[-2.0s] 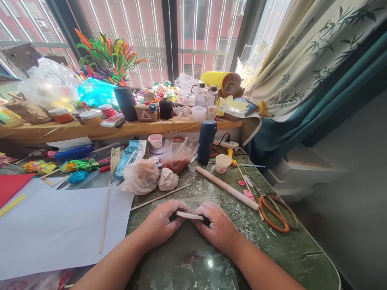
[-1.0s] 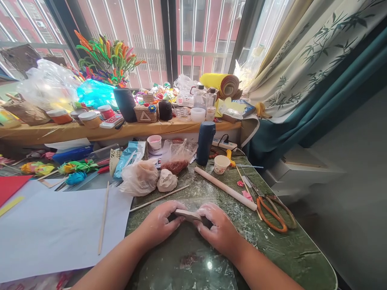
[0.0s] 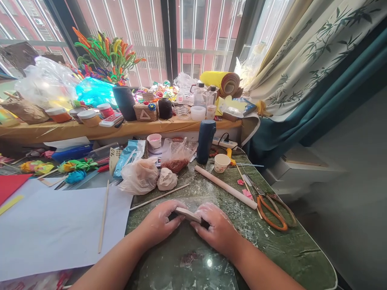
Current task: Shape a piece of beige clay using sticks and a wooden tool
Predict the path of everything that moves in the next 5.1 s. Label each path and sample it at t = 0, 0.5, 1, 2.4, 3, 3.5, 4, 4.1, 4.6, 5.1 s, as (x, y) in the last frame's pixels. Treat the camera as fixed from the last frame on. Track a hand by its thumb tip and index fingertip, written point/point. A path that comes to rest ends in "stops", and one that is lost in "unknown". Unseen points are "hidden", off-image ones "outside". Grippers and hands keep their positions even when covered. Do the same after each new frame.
right hand: (195, 223)/(197, 226) (196, 218)/(195, 218) (196, 220)/(195, 219) (197, 218)/(196, 219) (195, 218)/(195, 221) (196, 218)/(196, 219) (195, 219)/(195, 221) (196, 219)/(195, 221) (195, 218)/(194, 220) (197, 219)/(198, 220)

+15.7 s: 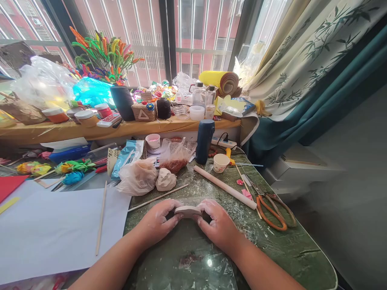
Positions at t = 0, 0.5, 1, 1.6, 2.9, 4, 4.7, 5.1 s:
beige clay disc: (188, 212) (189, 212) (190, 213) (191, 215) (191, 215) (191, 216) (190, 213) (183, 218)
right hand: (197, 217)/(195, 217) (198, 216)/(196, 216) (194, 220)/(196, 223) (194, 218)/(195, 221) (193, 222)/(193, 221) (192, 220)/(194, 224) (195, 217)/(198, 222) (182, 219)/(184, 217)

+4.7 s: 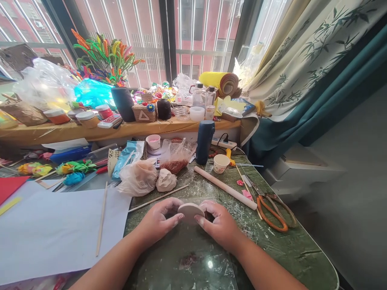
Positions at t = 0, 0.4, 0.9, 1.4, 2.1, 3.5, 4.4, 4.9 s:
beige clay disc: (191, 213) (184, 219) (183, 220) (180, 216) (169, 210) (191, 213) (188, 216) (188, 216)
left hand: (184, 215)/(184, 213) (182, 214)/(180, 211) (183, 217)/(180, 214) (166, 196)/(180, 207) (157, 196)/(174, 187) (183, 215)/(186, 214) (181, 220)/(187, 216) (180, 220)/(187, 216)
right hand: (196, 218)/(199, 223) (183, 220)/(184, 217) (186, 217)/(183, 219) (189, 213)/(185, 209) (188, 205)/(185, 203) (197, 214)/(194, 213) (196, 220)/(193, 220) (194, 219)/(193, 220)

